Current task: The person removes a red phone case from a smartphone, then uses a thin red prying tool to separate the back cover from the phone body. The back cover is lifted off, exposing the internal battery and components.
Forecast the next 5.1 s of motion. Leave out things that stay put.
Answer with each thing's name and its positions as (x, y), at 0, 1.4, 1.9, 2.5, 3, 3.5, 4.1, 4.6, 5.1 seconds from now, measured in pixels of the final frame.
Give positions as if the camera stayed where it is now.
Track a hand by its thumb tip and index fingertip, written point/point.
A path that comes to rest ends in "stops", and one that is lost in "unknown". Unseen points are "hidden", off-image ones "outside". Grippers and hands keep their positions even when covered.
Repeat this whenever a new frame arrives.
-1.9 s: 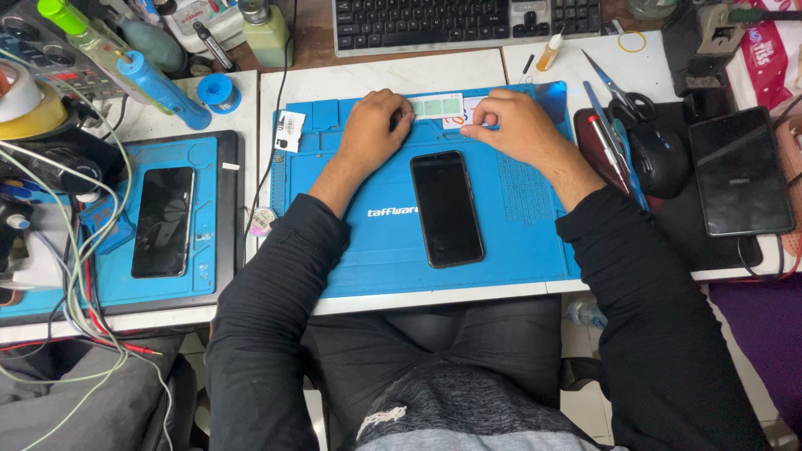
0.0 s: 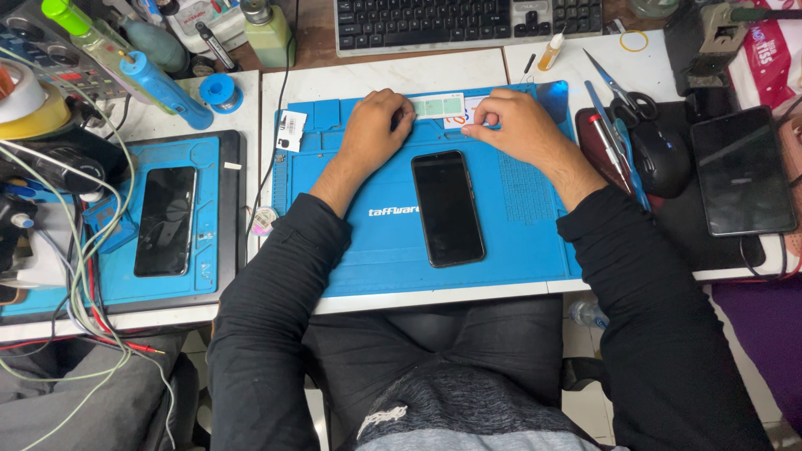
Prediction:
red smartphone: (447, 208) (444, 206) (450, 142) (447, 141) (434, 158) (407, 146) (405, 148) (408, 144) (441, 163)
patterned phone case: (447, 208) (444, 207) (450, 141) (447, 138) (434, 154) (406, 142) (403, 142) (412, 138) (441, 158)
right hand: (465, 135)/(480, 127) (461, 192)/(463, 165) (485, 153)/(483, 100) (479, 145)/(473, 110) (475, 151)/(476, 113) (437, 209)/(435, 171) (450, 203)/(442, 166) (455, 208)/(448, 166) (486, 159)/(474, 115)

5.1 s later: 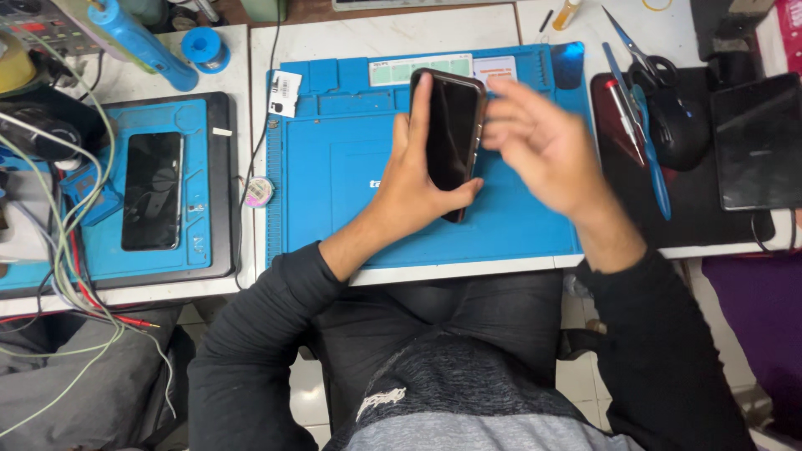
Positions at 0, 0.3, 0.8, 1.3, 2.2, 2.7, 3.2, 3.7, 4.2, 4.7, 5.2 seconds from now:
red smartphone: (449, 140) (451, 135) (452, 137) (425, 136) (436, 141) (446, 145) (434, 136) (442, 145) (452, 156) (456, 156) (464, 163)
patterned phone case: (451, 140) (454, 135) (457, 134) (477, 142) (513, 140) (365, 23) (342, 37) (349, 35) stops
left hand: (475, 187)/(413, 78) (468, 187)/(430, 89) (471, 190)/(436, 90) (421, 148)/(434, 96) (424, 147)/(452, 98) (427, 154)/(460, 100) (416, 141)/(443, 93) (397, 108)/(461, 110) (413, 119)/(471, 123) (415, 121)/(479, 129) (422, 128)/(484, 136)
right hand: (500, 140)/(489, 88) (492, 121)/(479, 84) (490, 115)/(473, 85) (488, 101)/(485, 61) (515, 114)/(505, 84) outside (343, 13)/(339, 6) (483, 156)/(488, 114) (460, 200)/(447, 129) (525, 120)/(527, 63) (519, 111)/(504, 94)

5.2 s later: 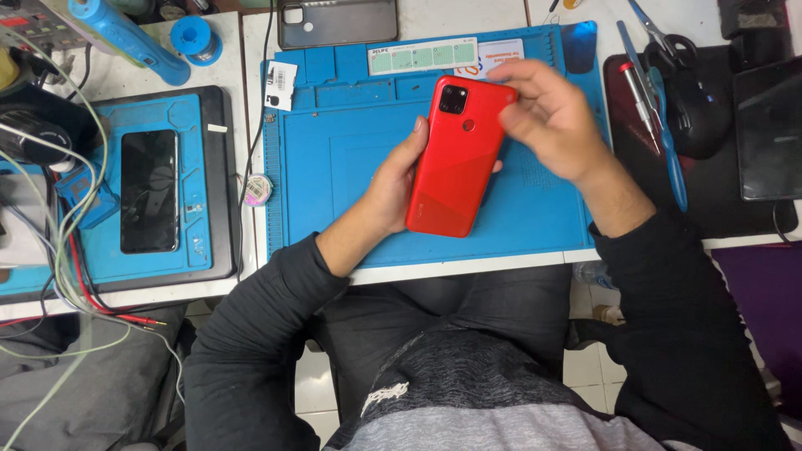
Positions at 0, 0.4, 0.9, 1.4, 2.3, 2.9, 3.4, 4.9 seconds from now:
red smartphone: (460, 157) (459, 159) (460, 166) (447, 146) (428, 120) (424, 128) (428, 133) (422, 138)
left hand: (414, 120)/(481, 127) (421, 122)/(483, 133) (433, 124)/(493, 143) (445, 144)/(431, 91) (216, 212)/(207, 182) (18, 239)/(1, 231) (2, 239)/(5, 232) outside
right hand: (517, 100)/(502, 82) (480, 131)/(486, 78) (470, 102)/(468, 91) (459, 142)/(448, 81) (445, 120)/(437, 73) (442, 125)/(441, 85) (449, 129)/(448, 101) (440, 134)/(442, 105)

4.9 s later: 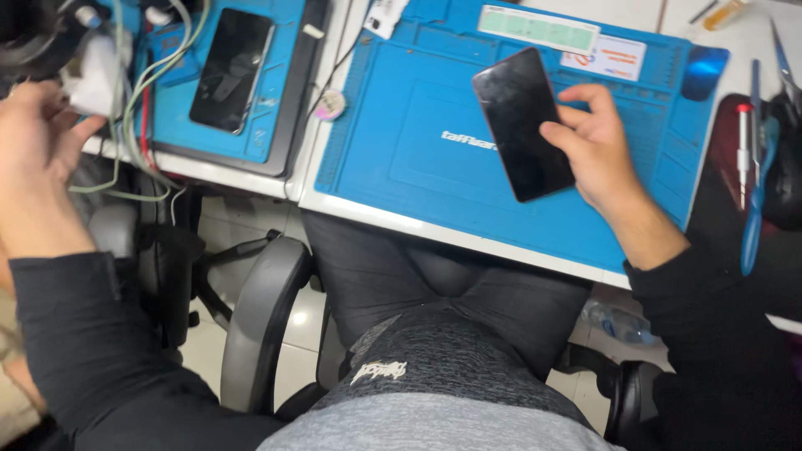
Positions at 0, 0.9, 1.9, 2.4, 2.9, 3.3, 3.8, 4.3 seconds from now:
red smartphone: (525, 124) (534, 123) (526, 167) stops
left hand: (52, 87)/(53, 86) (82, 109)/(76, 94) (501, 158)/(528, 141) (504, 156)/(511, 124) (510, 163)/(507, 160) (508, 165)/(499, 163) (508, 169)/(500, 162) (506, 169)/(511, 163)
right hand: (546, 127)/(561, 97) (557, 136)/(566, 94) (539, 156)/(538, 145) (529, 162)/(530, 155) (527, 165)/(530, 158) (526, 167)/(532, 163) (525, 173)/(533, 168) (525, 173)/(525, 166)

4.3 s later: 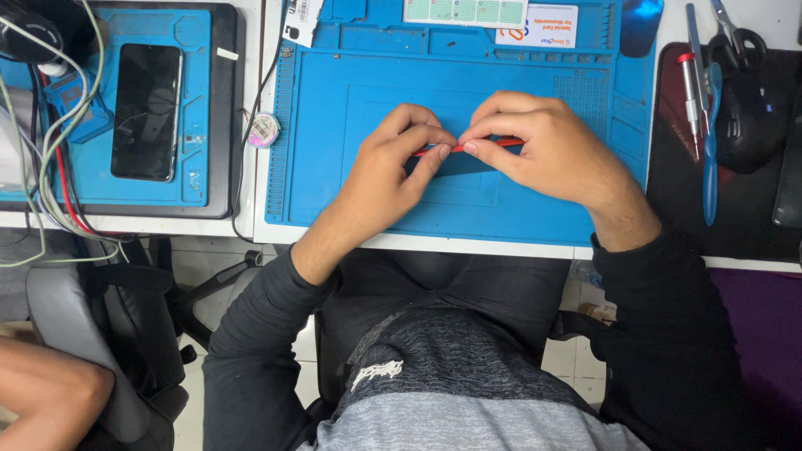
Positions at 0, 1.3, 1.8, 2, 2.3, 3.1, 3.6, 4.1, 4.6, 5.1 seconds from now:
red smartphone: (461, 148) (504, 136) (463, 157) (466, 150) (467, 148) (463, 145) (466, 145) (467, 147) (524, 66) (508, 115)
left hand: (444, 151)/(449, 143) (450, 172)/(458, 138) (407, 172)/(447, 143) (428, 163)/(441, 140) (434, 159)/(442, 136) (434, 157)/(442, 135) (433, 156)/(441, 133) (434, 155)/(444, 133) (463, 103)/(460, 76) (470, 54)/(484, 26)
right hand: (468, 150)/(467, 142) (521, 151)/(518, 101) outside unknown

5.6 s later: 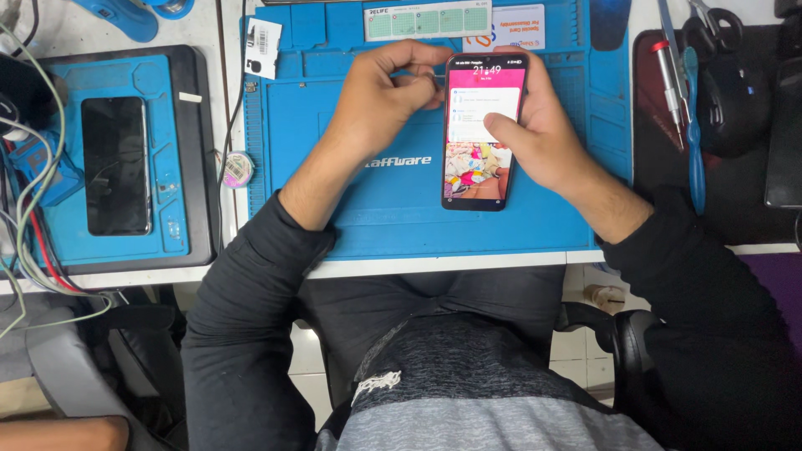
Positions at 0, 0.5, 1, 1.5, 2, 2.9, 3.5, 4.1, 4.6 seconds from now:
red smartphone: (484, 132) (484, 132) (512, 109) (556, 77) (556, 80) (529, 96) (501, 95) (444, 183) (450, 165)
SIM card tray: (441, 83) (440, 82) (420, 57) (431, 49) (431, 50) (432, 53) (425, 59) (417, 66) (417, 66)
left hand: (431, 84)/(448, 57) (436, 73)/(448, 72) (415, 58)/(418, 57) (424, 44)/(422, 37) (419, 50)/(422, 52) (407, 69)/(429, 46) outside (400, 179)/(397, 137) (430, 199)/(400, 136)
right hand: (488, 121)/(494, 56) (489, 119)/(495, 60) (519, 94)/(531, 34) (568, 60)/outside (566, 61)/outside (541, 79)/(552, 9) (498, 82)/(504, 7) (445, 189)/(458, 143) (470, 166)/(494, 131)

